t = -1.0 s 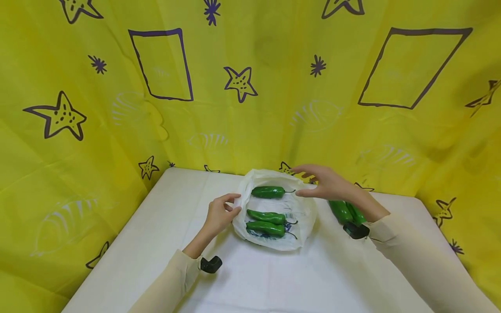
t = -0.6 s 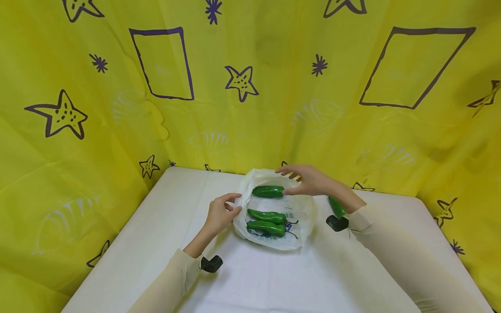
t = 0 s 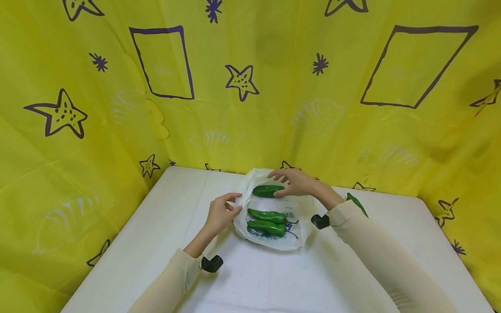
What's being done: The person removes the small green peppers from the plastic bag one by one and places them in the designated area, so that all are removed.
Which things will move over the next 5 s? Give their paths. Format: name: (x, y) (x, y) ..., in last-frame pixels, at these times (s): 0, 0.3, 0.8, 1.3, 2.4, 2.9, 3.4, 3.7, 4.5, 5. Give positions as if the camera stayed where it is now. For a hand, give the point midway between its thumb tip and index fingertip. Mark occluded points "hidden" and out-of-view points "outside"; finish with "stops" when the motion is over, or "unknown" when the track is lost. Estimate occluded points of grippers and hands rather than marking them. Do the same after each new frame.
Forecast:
green pepper: (268, 191) (268, 191) (267, 191) (267, 193) (268, 195) (271, 195) (276, 194) (278, 190) (285, 183) (298, 182)
right hand: (275, 187) (273, 190) (271, 193) (270, 196) (269, 197) (273, 197) (278, 197) (281, 193) (289, 186) (301, 186)

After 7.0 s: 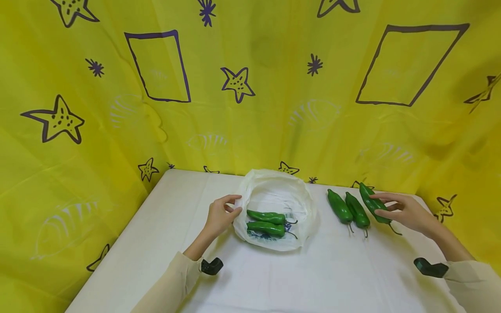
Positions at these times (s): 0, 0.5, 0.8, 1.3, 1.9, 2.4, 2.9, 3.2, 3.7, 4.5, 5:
green pepper: (375, 204) (378, 212) (377, 215) stops
right hand: (378, 206) (381, 213) (379, 216) (378, 217) (378, 217) (377, 217) (382, 212) (385, 204) (377, 199) (343, 190) (322, 190)

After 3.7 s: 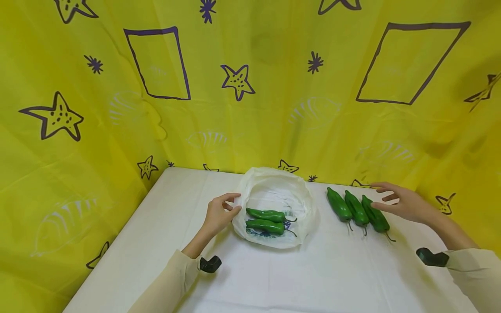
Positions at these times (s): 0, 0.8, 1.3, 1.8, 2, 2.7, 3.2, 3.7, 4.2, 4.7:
right hand: (376, 197) (343, 188) (322, 188) (302, 191) (293, 192) (271, 197) (264, 204) (267, 213) stops

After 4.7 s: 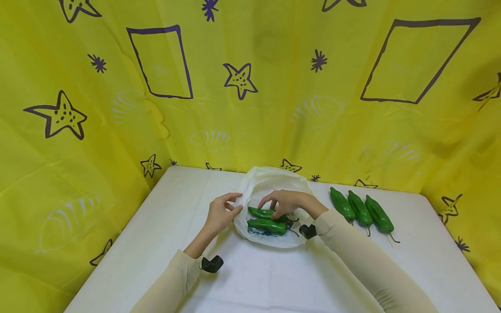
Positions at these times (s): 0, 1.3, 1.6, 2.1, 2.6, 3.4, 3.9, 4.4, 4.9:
green pepper: (268, 214) (275, 205) (279, 202) (285, 196) (301, 196) (333, 210) (350, 229) (358, 245) (363, 252)
right hand: (269, 216) (276, 206) (281, 203) (287, 198) (304, 197) (337, 211) (353, 228) (359, 240) (363, 249)

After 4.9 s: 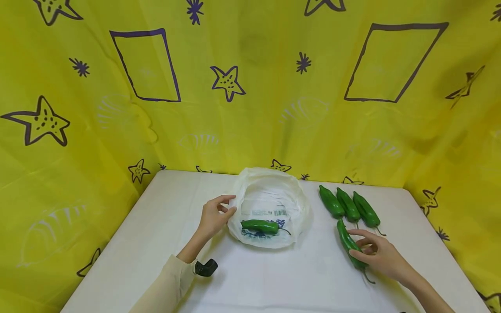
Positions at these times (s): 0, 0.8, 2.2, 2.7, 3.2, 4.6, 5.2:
right hand: (352, 243) (349, 243) (352, 235) (350, 217) (342, 206) (287, 198) (266, 206)

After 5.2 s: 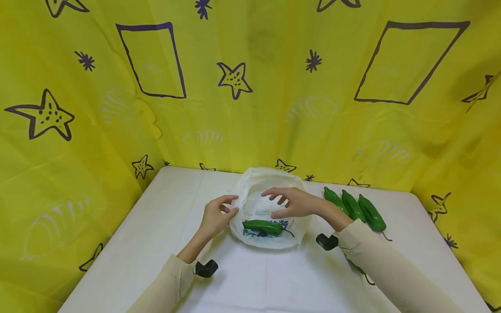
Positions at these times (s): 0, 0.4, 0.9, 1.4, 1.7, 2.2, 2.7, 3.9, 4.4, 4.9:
green pepper: (263, 227) (263, 227) (263, 227) (263, 227) (263, 227) (264, 224) (264, 216) (270, 192) (271, 185) (282, 184)
right hand: (270, 207) (264, 215) (259, 224) (259, 227) (260, 227) (260, 224) (260, 216) (269, 191) (272, 182) (283, 181)

